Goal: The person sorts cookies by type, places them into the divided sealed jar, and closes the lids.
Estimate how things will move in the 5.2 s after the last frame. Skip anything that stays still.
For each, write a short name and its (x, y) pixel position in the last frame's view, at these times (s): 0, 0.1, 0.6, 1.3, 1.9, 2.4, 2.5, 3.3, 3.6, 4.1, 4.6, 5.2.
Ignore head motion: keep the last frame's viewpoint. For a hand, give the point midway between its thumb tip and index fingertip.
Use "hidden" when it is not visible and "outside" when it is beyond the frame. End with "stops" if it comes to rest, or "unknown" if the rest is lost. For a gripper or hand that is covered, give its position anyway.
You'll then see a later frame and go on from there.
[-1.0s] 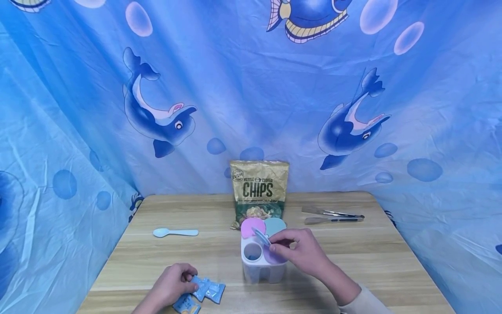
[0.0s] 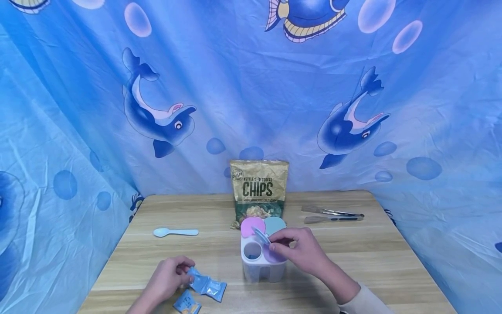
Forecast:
small blue cookie packet: (198, 280) (195, 276) (207, 253) (248, 244) (253, 249) stops
left hand: (187, 275) (186, 273) (197, 250) (237, 241) (247, 249) (254, 256) (254, 256) (237, 248) (218, 255) (206, 272) (206, 280) (205, 284)

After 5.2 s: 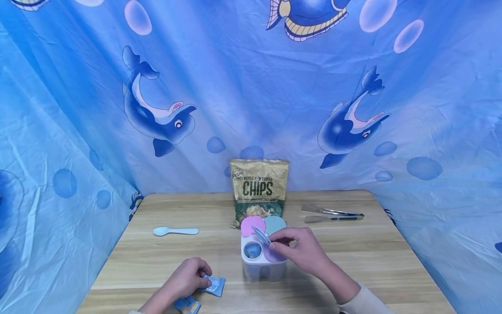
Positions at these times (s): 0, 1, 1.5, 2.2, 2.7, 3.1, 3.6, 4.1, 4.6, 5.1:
small blue cookie packet: (213, 285) (215, 265) (224, 244) (249, 243) (254, 249) stops
left hand: (205, 283) (208, 265) (215, 243) (240, 241) (249, 248) (252, 253) (254, 255) (248, 254) (204, 266) (185, 291)

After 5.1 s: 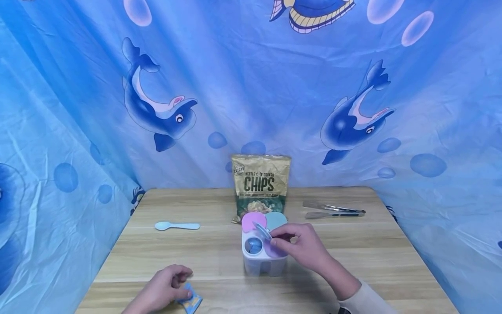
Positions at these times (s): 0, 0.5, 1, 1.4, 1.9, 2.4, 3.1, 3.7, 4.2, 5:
blue and orange cookie packet: (190, 299) (190, 298) (190, 294) (192, 286) (209, 257) (240, 241) (254, 244) stops
left hand: (186, 286) (186, 295) (184, 289) (187, 279) (198, 254) (228, 238) (246, 244) (256, 250) (252, 251) (254, 226)

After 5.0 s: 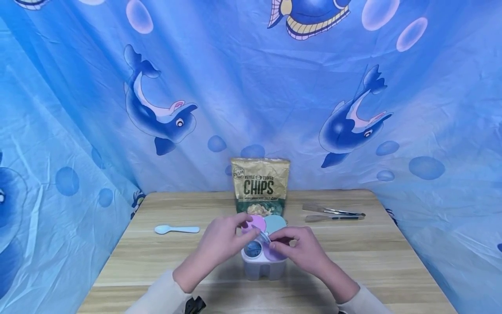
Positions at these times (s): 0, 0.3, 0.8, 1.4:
light blue hinged jar lid: (261, 235) (259, 234) (254, 244) (252, 247)
left hand: (253, 229) (259, 233) (251, 244) (244, 250)
right hand: (264, 245) (265, 245) (274, 245) (277, 248)

